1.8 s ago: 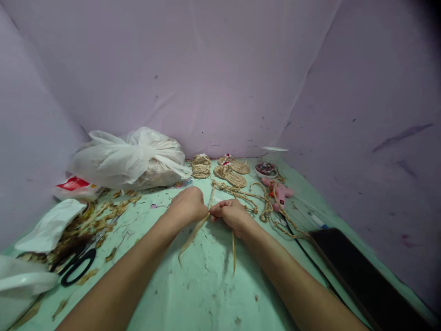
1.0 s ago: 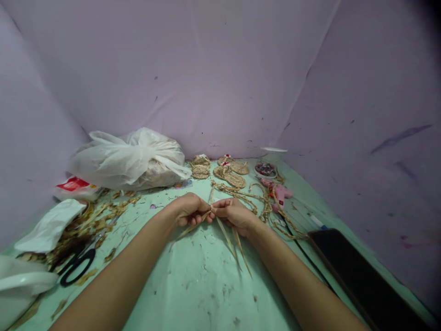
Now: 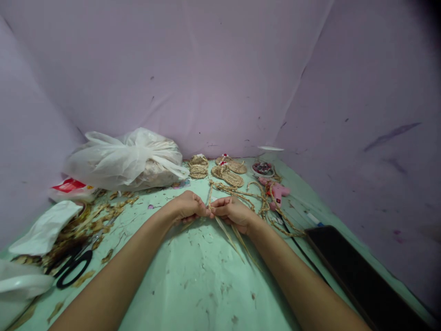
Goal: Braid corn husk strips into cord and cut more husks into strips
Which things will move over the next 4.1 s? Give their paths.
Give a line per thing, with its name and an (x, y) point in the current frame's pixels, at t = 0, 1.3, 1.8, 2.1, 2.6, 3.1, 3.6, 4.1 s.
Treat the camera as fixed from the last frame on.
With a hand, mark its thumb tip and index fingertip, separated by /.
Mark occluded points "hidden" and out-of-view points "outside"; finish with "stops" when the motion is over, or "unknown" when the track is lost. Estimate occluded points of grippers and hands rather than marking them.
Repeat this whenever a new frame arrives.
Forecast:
woven sandal with red flower: (227, 176) (227, 176) (227, 176) (227, 176) (227, 175) (226, 169) (245, 122) (234, 155)
right hand: (211, 212)/(210, 213) (213, 216)/(212, 221) (210, 228)/(204, 223) unknown

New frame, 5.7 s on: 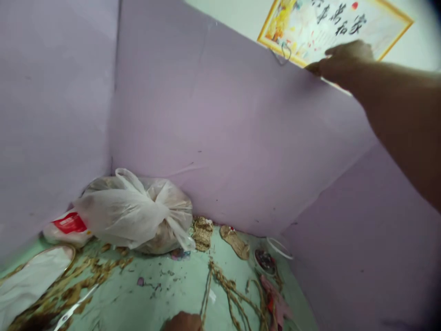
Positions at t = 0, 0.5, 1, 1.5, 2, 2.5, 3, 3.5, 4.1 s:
braided corn husk cord: hidden (207, 313) (212, 326) (210, 319) (210, 318) (213, 313) (214, 323) (214, 312) (217, 327)

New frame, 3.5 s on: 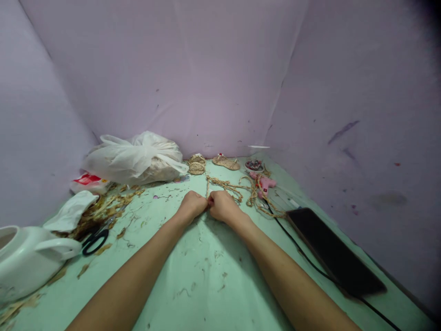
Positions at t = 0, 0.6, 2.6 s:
right hand: (213, 208)/(210, 207) (209, 218)/(206, 216) (208, 203)/(207, 204)

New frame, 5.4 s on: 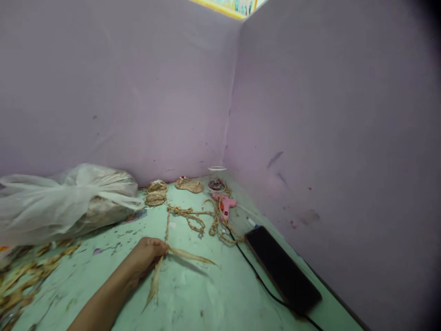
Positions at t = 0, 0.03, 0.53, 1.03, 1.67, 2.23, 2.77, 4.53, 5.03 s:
braided corn husk cord: (167, 234) (165, 235) (161, 233) stops
left hand: (167, 247)/(161, 254) (167, 247)/(161, 253) (166, 245)/(162, 251) (160, 249)/(154, 253) (159, 250)/(157, 254) (157, 252)/(154, 255) (156, 253)/(148, 253) (159, 255)/(156, 258) (157, 255)/(153, 255)

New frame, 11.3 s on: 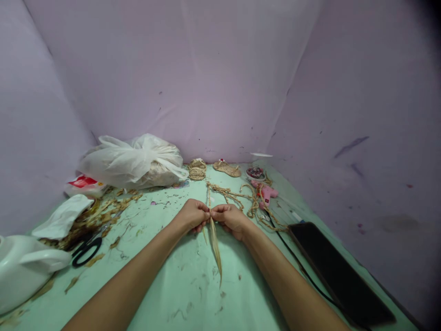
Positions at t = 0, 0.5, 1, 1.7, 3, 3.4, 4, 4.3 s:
braided corn husk cord: (209, 203) (206, 206) (208, 205) (212, 206) (221, 184) stops
white plastic bag of husks: (134, 164) (134, 164) (134, 164) (134, 164) (137, 169) (106, 158) (126, 165) (123, 168)
left hand: (209, 217)/(210, 219) (210, 219)/(210, 222) (211, 222)/(212, 228) (205, 216)/(208, 218) (143, 169)/(136, 165) unknown
right hand: (210, 214)/(212, 217) (211, 219)/(212, 221) (211, 220)/(214, 225) (220, 215)/(218, 219) unknown

